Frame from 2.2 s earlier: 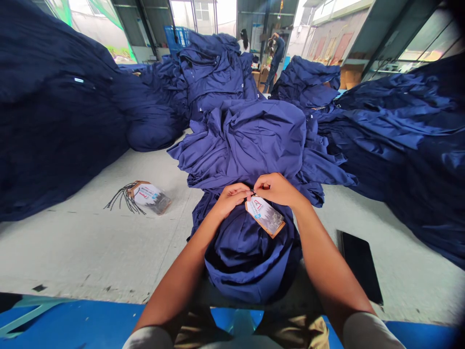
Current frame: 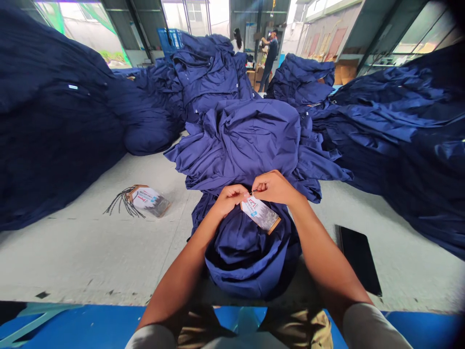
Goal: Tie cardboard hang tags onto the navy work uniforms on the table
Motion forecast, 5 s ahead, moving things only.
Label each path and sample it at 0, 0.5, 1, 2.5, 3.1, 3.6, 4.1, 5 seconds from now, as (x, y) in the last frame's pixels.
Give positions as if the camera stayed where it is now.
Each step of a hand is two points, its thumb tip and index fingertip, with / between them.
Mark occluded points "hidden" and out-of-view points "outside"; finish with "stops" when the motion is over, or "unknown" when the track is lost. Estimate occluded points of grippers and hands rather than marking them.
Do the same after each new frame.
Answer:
cardboard hang tag: (260, 213) (257, 209) (261, 214) (260, 213) (261, 223) (261, 223) (261, 223) hidden
navy work uniform: (247, 250) (247, 250) (247, 250) (247, 250) (247, 252) (247, 258) (244, 272) (267, 141)
left hand: (252, 196)/(248, 199) (246, 187)/(245, 189) (249, 200)/(250, 188) (249, 193)/(250, 188) (247, 208)/(241, 194) (229, 290)/(222, 269) (221, 256)/(216, 251) (256, 138)/(252, 115)
right hand: (255, 194)/(255, 195) (256, 215)/(258, 205) (262, 215)/(261, 210) (275, 198)/(269, 204) (269, 209)/(265, 203) (269, 196)/(264, 195) (285, 283)/(275, 252) (294, 120)/(311, 107)

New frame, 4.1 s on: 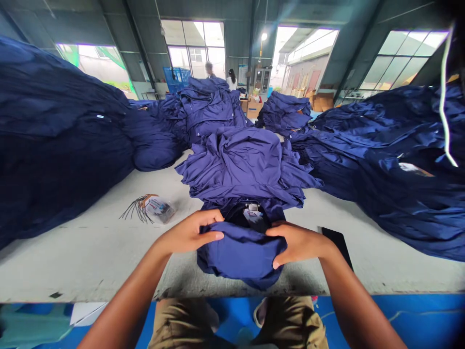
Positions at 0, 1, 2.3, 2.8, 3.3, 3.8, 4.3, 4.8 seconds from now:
navy work uniform: (241, 250) (256, 158) (242, 166) (242, 167) (243, 162) (246, 161) (245, 166) (245, 166)
left hand: (224, 236)/(220, 235) (249, 156)/(245, 139) (237, 146)/(231, 145) (238, 146)/(232, 146) (238, 140)/(235, 137) (246, 159)/(242, 148) (227, 189)/(228, 193) (166, 244)/(170, 250)
right hand: (273, 264)/(265, 242) (274, 143)/(285, 135) unknown

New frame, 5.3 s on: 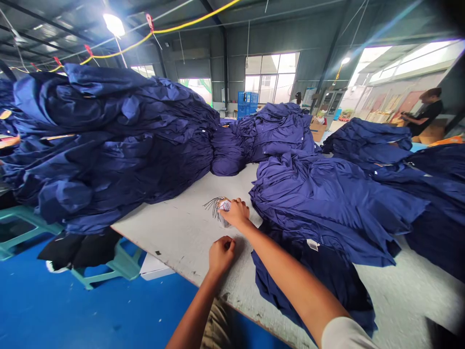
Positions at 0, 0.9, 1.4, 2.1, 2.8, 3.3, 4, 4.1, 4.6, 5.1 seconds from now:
cardboard hang tag: (225, 207) (257, 208) (335, 258) (346, 280) (339, 277) (336, 278) (335, 279) (335, 279) (332, 277) (329, 275)
navy work uniform: (312, 286) (312, 286) (312, 286) (308, 275) (303, 270) stops
left hand: (233, 241)/(234, 247) (238, 237)/(238, 243) (309, 243)/(309, 246) (326, 235)/(328, 233) (314, 229)/(314, 232) (312, 224)/(313, 225) (310, 231)/(314, 232) stops
right hand: (219, 210)/(230, 205) (253, 209)/(252, 202) (329, 253)/(324, 238) (327, 238)/(323, 237) (330, 234)/(326, 240) (326, 238)/(325, 244) (325, 240)/(324, 245) (325, 240)/(324, 245) (321, 235)/(316, 239) (319, 234)/(312, 234)

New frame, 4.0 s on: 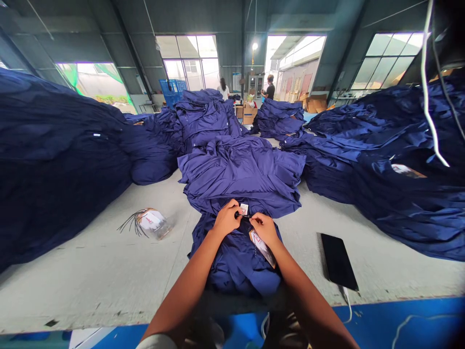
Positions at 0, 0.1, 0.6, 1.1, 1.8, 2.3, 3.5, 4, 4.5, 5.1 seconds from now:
cardboard hang tag: (263, 248) (263, 249) (261, 248) (260, 247) (262, 247) (263, 248) (260, 246) (259, 246) (255, 235) (249, 227)
left hand: (240, 217)/(243, 216) (240, 216)/(243, 217) (241, 213)/(242, 213) (243, 216)/(244, 215) (244, 214)/(243, 211) (245, 213)/(244, 213) (239, 212)/(239, 209) (239, 212)/(238, 209) (230, 205)/(229, 205) (247, 210)/(246, 208)
right hand: (251, 219)/(252, 224) (251, 219)/(252, 224) (248, 217)/(246, 221) (246, 216)/(244, 218) (246, 219)/(241, 215) (247, 219)/(243, 217) (246, 218)/(246, 223) (246, 218)/(246, 224) (247, 221)/(246, 218) (245, 210)/(242, 210)

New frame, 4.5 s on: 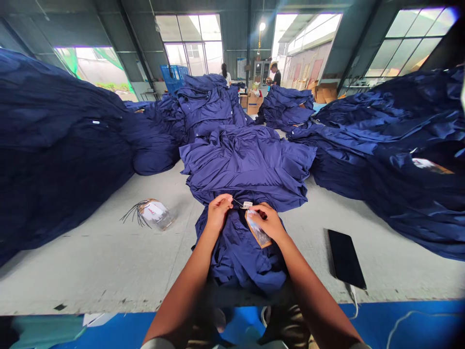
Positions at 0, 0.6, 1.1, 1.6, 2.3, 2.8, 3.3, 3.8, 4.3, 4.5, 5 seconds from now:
left hand: (233, 198)/(232, 198) (251, 204)/(251, 201) (253, 207)/(253, 208) (252, 210)/(250, 209) (252, 206)/(252, 205) (251, 206)/(251, 206) (247, 204)/(247, 203) (248, 205)/(248, 205) (248, 208)/(248, 203) (249, 207)/(247, 204) (249, 209)/(248, 208)
right hand: (250, 215)/(249, 211) (249, 203)/(246, 203) (254, 201)/(254, 202) (259, 199)/(259, 199) (252, 205)/(252, 212) (251, 204)/(248, 203) stops

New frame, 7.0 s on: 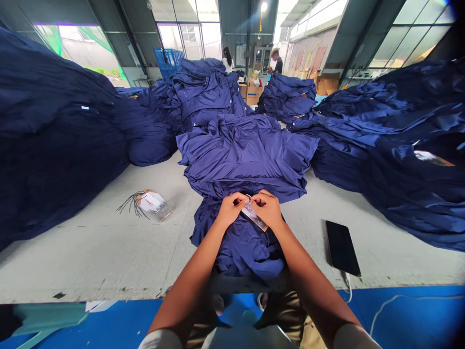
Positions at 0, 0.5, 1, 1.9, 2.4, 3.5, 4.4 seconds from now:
right hand: (253, 201)/(251, 203) (255, 201)/(254, 203) (254, 203)/(253, 204) (253, 202)/(251, 203) (254, 203)/(250, 203) (253, 207)/(254, 212) (258, 205)/(258, 211)

